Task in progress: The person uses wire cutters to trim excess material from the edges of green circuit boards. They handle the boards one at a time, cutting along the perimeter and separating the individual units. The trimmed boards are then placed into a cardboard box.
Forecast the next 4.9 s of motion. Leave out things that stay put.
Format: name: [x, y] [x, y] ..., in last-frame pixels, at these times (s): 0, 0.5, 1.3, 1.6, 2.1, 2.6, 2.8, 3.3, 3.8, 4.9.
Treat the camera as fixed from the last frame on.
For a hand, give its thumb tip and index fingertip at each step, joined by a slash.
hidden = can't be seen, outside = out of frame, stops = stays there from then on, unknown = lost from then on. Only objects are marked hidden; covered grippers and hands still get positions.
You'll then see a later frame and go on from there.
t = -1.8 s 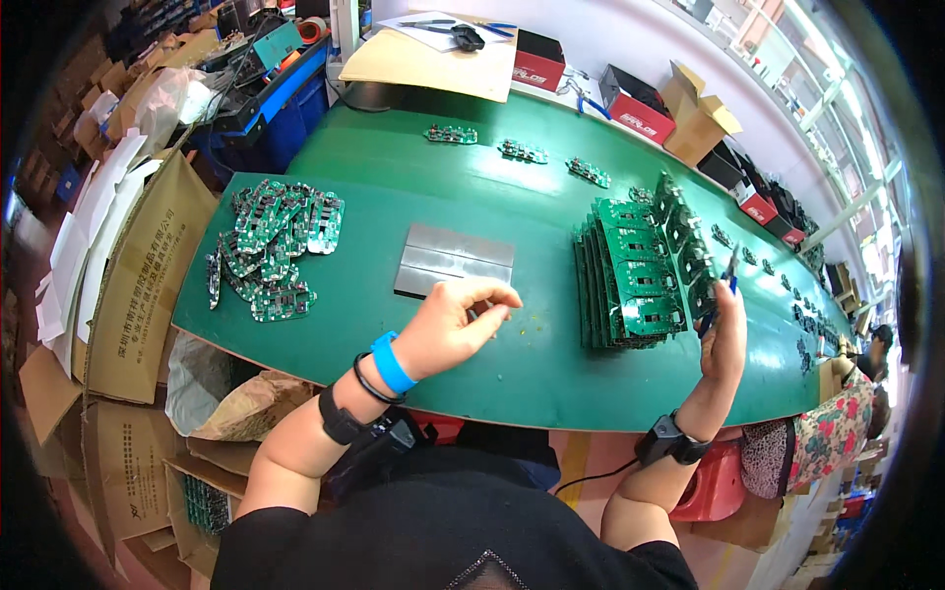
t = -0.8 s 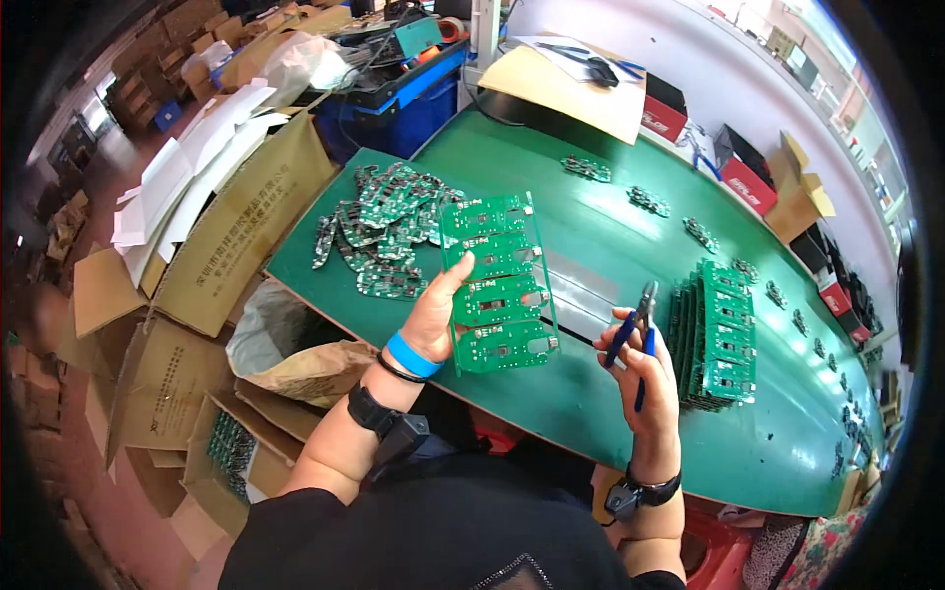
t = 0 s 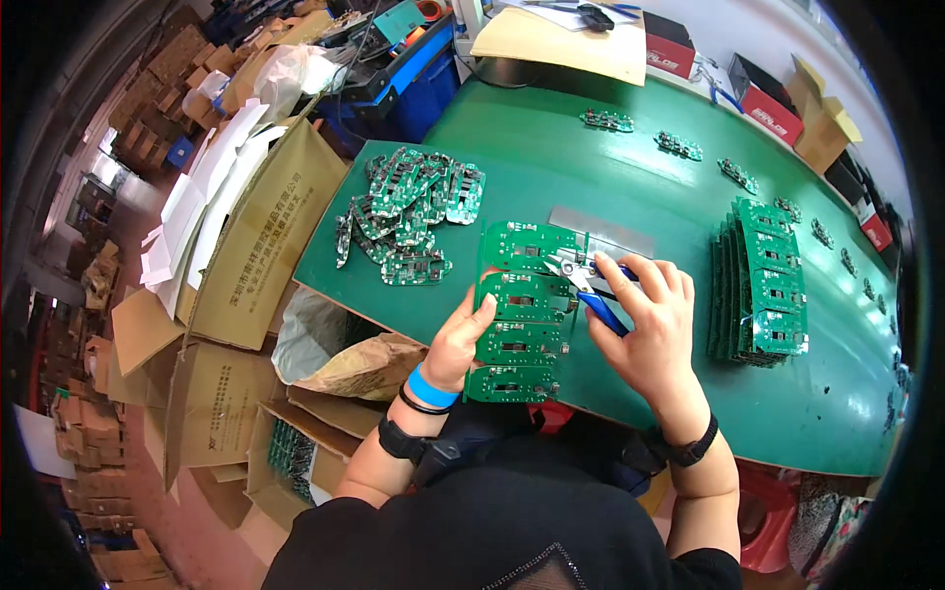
blue-handled wire cutters: [591, 288] [597, 289] [601, 290] [599, 288] [603, 302] [601, 306] [605, 306] [577, 308] [578, 307] [601, 303]
green four-board circuit panel: [524, 313] [534, 317] [537, 319] [536, 317] [495, 310] [506, 307] [520, 299] [530, 300] [532, 298] [499, 306]
left hand: [489, 295]/[509, 265] [499, 306]/[514, 271] [504, 305]/[524, 278] [502, 303]/[522, 276] [450, 278]/[513, 266] [454, 269]/[523, 258] [466, 274]/[511, 259] [487, 279]/[509, 249] [490, 279]/[513, 249] [452, 267]/[518, 258]
right hand: [604, 313]/[603, 258] [608, 316]/[608, 260] [617, 318]/[614, 261] [613, 317]/[610, 264] [616, 329]/[618, 280] [613, 333]/[620, 281] [617, 338]/[624, 282] [596, 339]/[593, 283] [598, 340]/[594, 281] [614, 329]/[617, 281]

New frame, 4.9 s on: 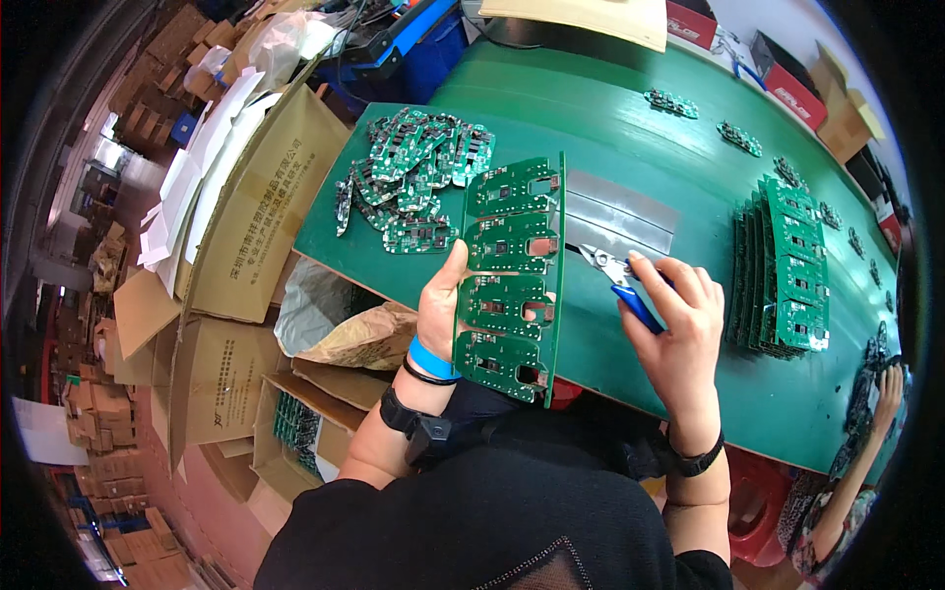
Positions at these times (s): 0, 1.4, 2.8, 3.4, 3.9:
blue-handled wire cutters: [620, 279] [602, 296] [607, 283] [632, 291] [573, 301]
green four-board circuit panel: [509, 277] [514, 251] [516, 283] [513, 254] [526, 246]
left hand: [458, 235]/[530, 226] [457, 217]/[507, 201] [461, 244]/[534, 236] [447, 216]/[522, 209] [478, 214]/[509, 185]
right hand: [632, 308]/[638, 256] [617, 331]/[623, 269] [622, 312]/[626, 264] [637, 321]/[646, 265] [599, 336]/[595, 278]

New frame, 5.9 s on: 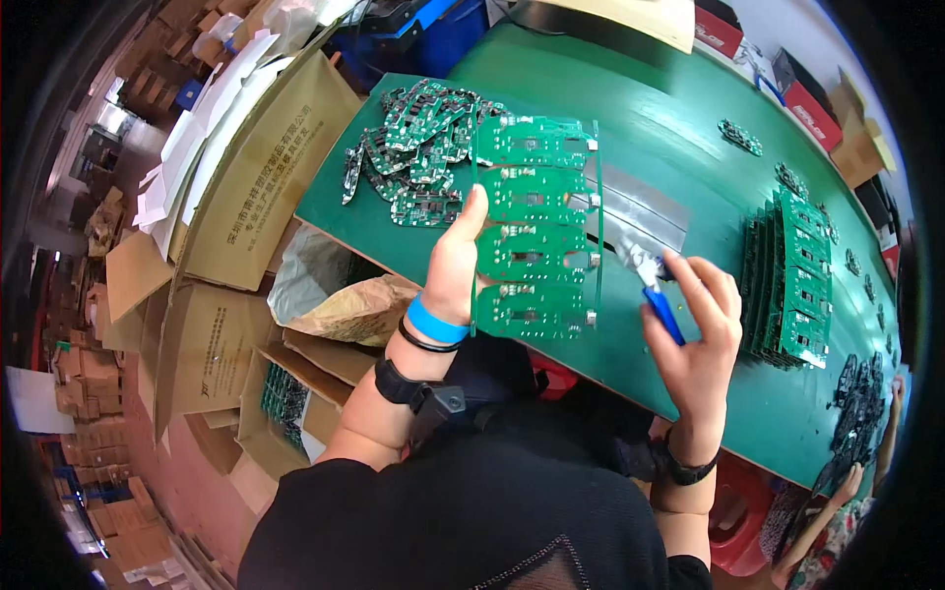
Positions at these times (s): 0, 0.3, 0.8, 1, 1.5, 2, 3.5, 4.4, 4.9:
blue-handled wire cutters: [651, 282] [588, 316] [582, 316] [581, 315] [581, 313] [591, 302] [696, 301] [663, 313] [663, 313]
green four-board circuit panel: [537, 226] [535, 209] [532, 209] [532, 208] [529, 205] [527, 208] [578, 306] [634, 161] [646, 183]
left hand: [474, 182]/[545, 186] [482, 168]/[525, 154] [484, 165]/[518, 148] [480, 166]/[521, 151] [472, 162]/[518, 151] [468, 169]/[508, 154] [530, 235]/[599, 253] [623, 156]/[642, 133] [664, 190]/[662, 167]
right hand: [650, 308]/[666, 253] [608, 350]/[607, 287] [604, 350]/[600, 291] [605, 350]/[599, 287] [605, 347]/[597, 286] [610, 337]/[611, 280] [636, 294]/[633, 289] [594, 279]/[603, 286] [629, 263]/[631, 265]

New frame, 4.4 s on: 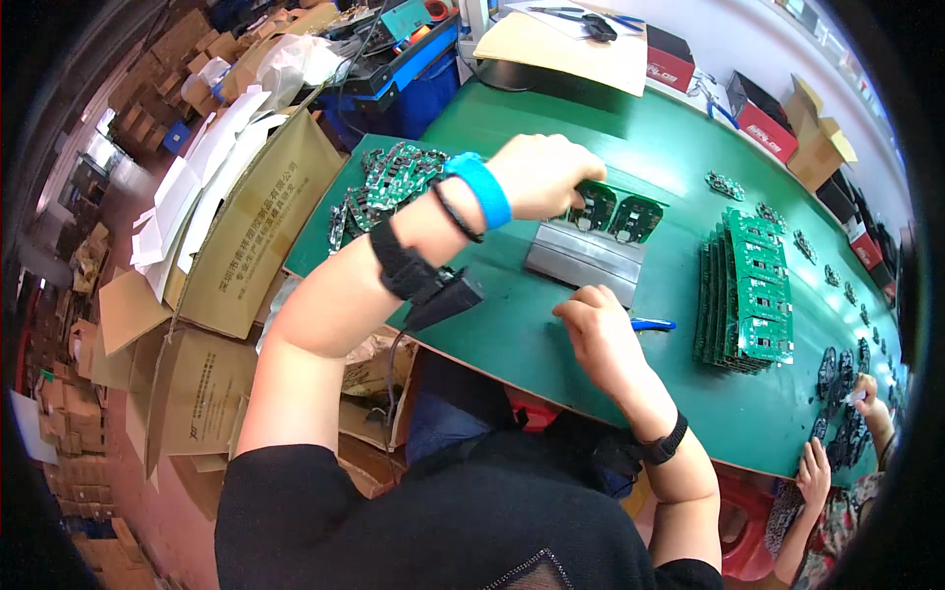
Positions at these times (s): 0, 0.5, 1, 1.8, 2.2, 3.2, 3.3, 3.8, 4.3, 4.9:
green four-board circuit panel: [588, 206] [602, 225] [586, 195] [573, 240] [589, 226] hidden hidden hidden hidden hidden
small green circuit board: hidden hidden hidden hidden hidden [607, 92] [645, 101] [698, 159] [706, 169] [706, 169]
small green circuit board: hidden hidden hidden hidden hidden [565, 131] [605, 138] [667, 190] [617, 139] [650, 146]
small green circuit board: hidden hidden hidden hidden hidden [611, 252] [608, 278] [610, 301] [610, 287] [602, 111]
small green circuit board: hidden hidden hidden hidden hidden [645, 293] [648, 314] [652, 336] [650, 322] [651, 305]
left hand: [577, 203]/[594, 181] [618, 230]/[616, 209] [616, 181]/[598, 172] [600, 196]/[591, 209] [581, 234]/[585, 220] [589, 91]/[581, 90] [622, 99]/[616, 98] [676, 152]/[662, 145] [607, 95]/[597, 112] [583, 104]/[579, 102]
right hand: [559, 316]/[567, 322] [590, 299]/[593, 301] [629, 278]/[632, 271] [622, 271]/[612, 239] [627, 240]/[632, 229] [620, 246]/[623, 235] [615, 275]/[617, 263] [605, 303]/[604, 289] [613, 286]/[612, 277] [650, 244]/[648, 237]

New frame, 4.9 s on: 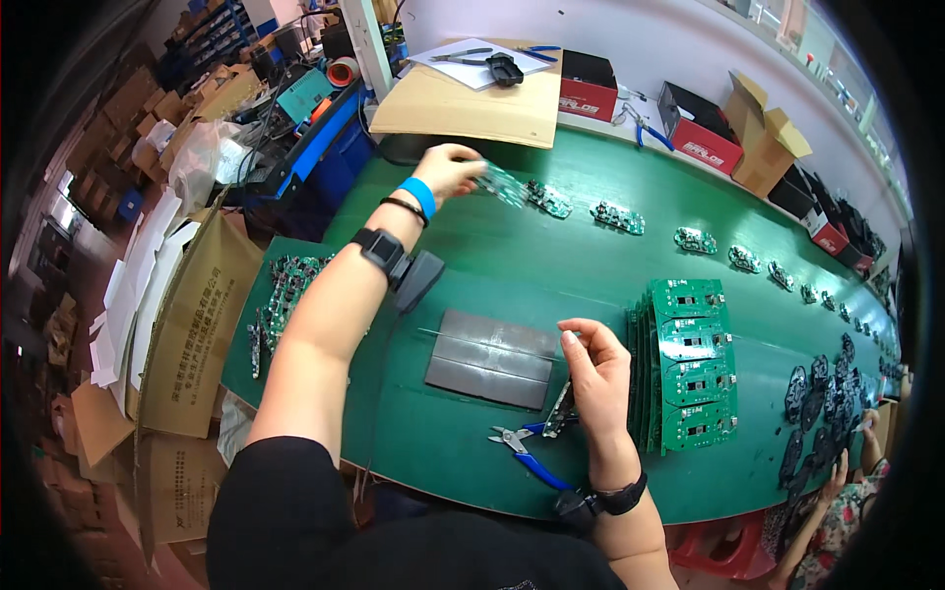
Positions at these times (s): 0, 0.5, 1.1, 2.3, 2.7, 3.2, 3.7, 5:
small green circuit board: [561, 409] [539, 397] [530, 357] [423, 171] stops
green four-board circuit panel: [694, 361] [694, 361] [694, 361] [694, 361] [694, 361] [672, 342] [693, 355] [694, 369]
left hand: [487, 170]/[485, 167] [526, 196]/[529, 174] [538, 352]/[578, 303] [473, 288]/[471, 286] [462, 428]/[468, 404] [508, 420]/[524, 418] [466, 408]/[481, 409] [555, 475]/[565, 474]
right hand: [561, 336]/[560, 326] [560, 349]/[553, 327] [561, 341]/[579, 308] [541, 381]/[537, 379] [666, 381]/[712, 327] [642, 395]/[720, 327] [670, 384]/[733, 351] [794, 403]/[798, 394]

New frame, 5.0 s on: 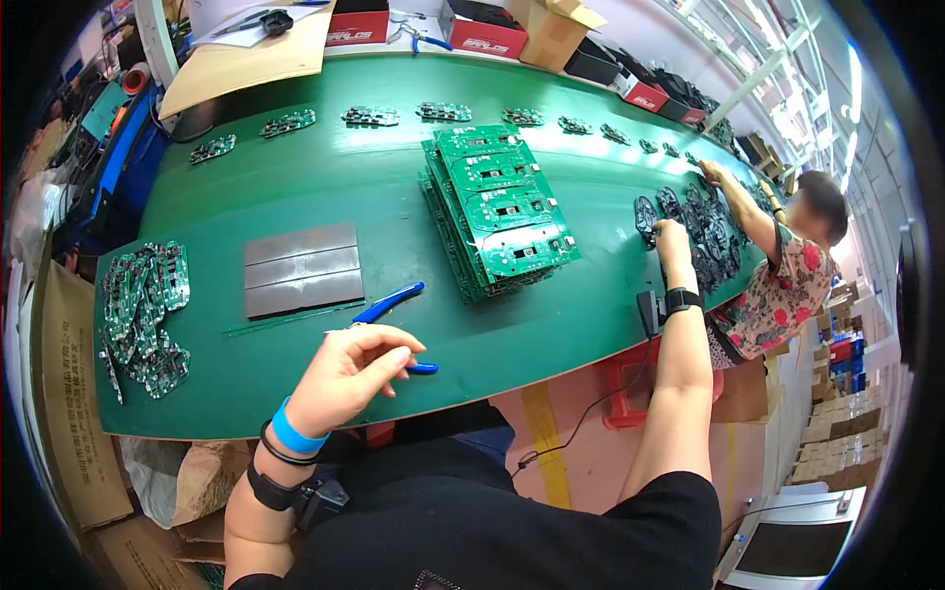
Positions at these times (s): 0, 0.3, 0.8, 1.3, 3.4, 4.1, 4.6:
black plastic mouse base: [647, 220] [635, 232] [564, 298] [553, 343] [551, 348] [451, 359] [335, 329]
left hand: [408, 353]/[422, 351] [520, 353]/[526, 360] [558, 318]/[560, 330] [533, 329]/[538, 345] [536, 330]/[543, 349] [431, 312]/[441, 340] [312, 272]/[329, 285]
right hand: [653, 235]/[653, 226] [640, 248]/[639, 243] [566, 328]/[568, 319] [610, 319]/[597, 307] [658, 283]/[657, 270] [607, 312]/[603, 306] [367, 302]/[359, 290]

